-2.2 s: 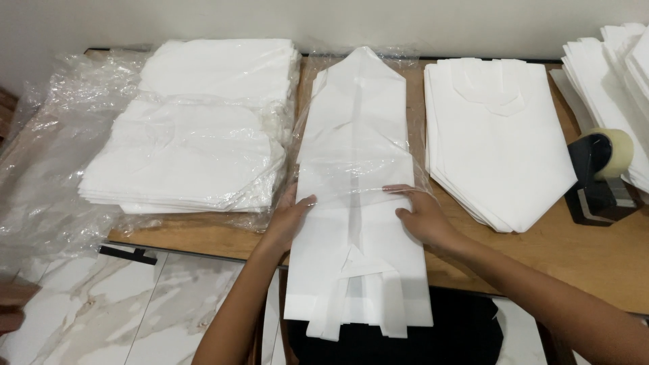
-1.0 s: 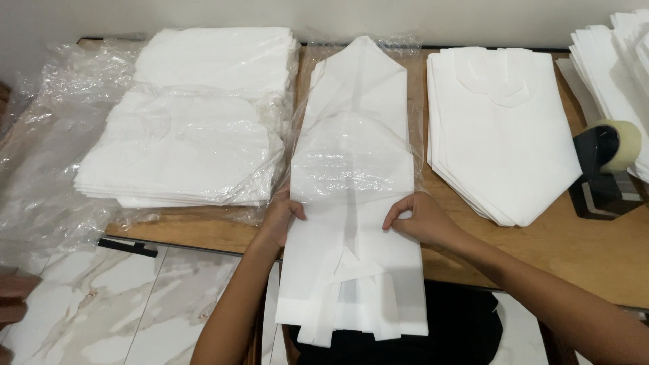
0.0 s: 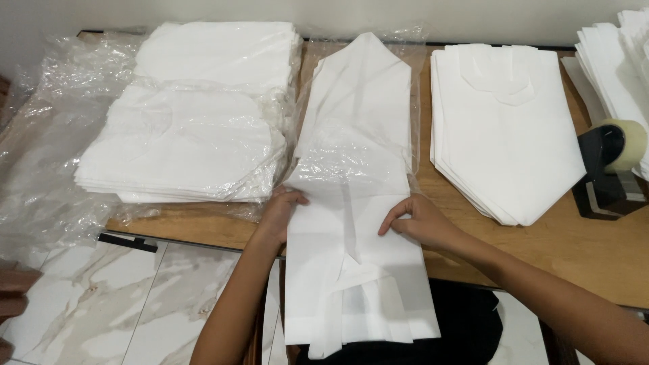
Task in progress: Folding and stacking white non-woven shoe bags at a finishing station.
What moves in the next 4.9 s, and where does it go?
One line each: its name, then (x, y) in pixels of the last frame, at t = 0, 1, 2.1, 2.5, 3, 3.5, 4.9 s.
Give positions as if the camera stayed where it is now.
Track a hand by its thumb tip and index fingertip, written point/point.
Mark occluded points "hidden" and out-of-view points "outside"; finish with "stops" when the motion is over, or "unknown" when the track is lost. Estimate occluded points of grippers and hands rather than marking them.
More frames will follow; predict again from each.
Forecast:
bundle of white non-woven bags: (355, 235) (356, 192) (357, 167) (356, 164) (356, 156) (356, 147) (358, 122)
left hand: (302, 202)/(300, 185) (315, 194)/(303, 172) (312, 199)/(302, 174) (319, 199)/(306, 176) (317, 198)/(305, 175) (317, 197)/(295, 173) (338, 185)/(312, 175)
right hand: (394, 226)/(378, 230) (402, 202)/(395, 188) (406, 199)/(403, 179) (404, 203)/(405, 179) (402, 202)/(398, 183) (399, 212)/(407, 165) (395, 189)/(396, 179)

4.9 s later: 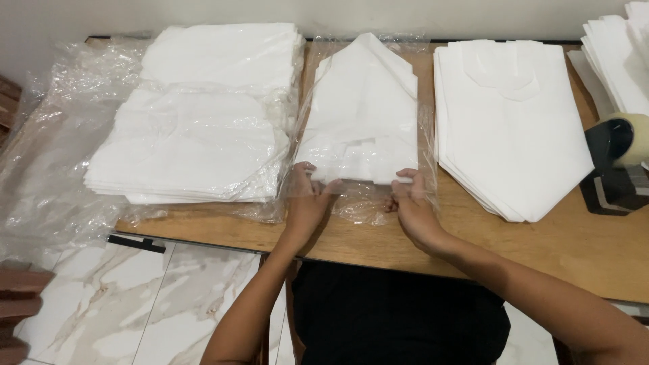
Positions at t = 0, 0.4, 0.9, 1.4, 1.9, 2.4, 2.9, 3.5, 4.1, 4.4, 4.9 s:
bundle of white non-woven bags: (361, 120) (361, 111) (362, 108) (361, 108) (363, 108) (365, 107) (363, 106) (357, 107) (365, 111) stops
left hand: (342, 183)/(316, 173) (343, 185)/(330, 177) (337, 193)/(329, 176) (341, 200)/(330, 172) (339, 191)/(334, 175) (344, 174)/(341, 176) (338, 176)/(334, 178) (333, 174)/(326, 163) (417, 214)/(400, 208) (507, 102)/(502, 81) (491, 98)/(454, 82)
right hand: (399, 186)/(400, 176) (382, 201)/(383, 183) (365, 216)/(370, 178) (363, 214)/(376, 178) (363, 207)/(380, 166) (369, 202)/(368, 164) (359, 202)/(374, 162) (362, 204)/(369, 175) (413, 229)/(412, 232) (514, 115)/(517, 83) (537, 98)/(579, 99)

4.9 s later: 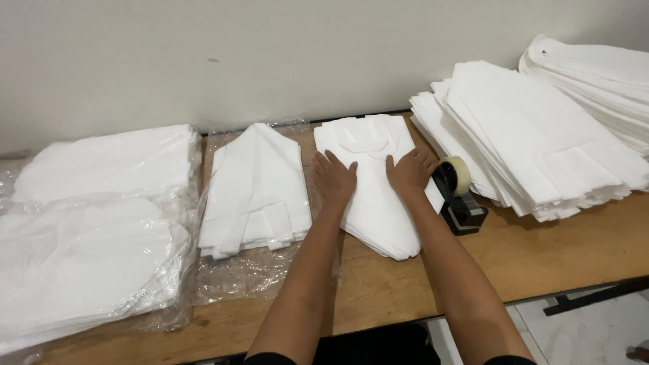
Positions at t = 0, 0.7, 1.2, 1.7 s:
bundle of white non-woven bags: (375, 182) (376, 179) (324, 218) (303, 232)
left hand: (354, 162)/(326, 154) (330, 141)/(312, 131) (253, 228)/(253, 204) (234, 252)/(234, 238)
right hand: (388, 156)/(417, 151) (387, 129)/(397, 123) (300, 167)/(296, 150) (276, 236)/(245, 170)

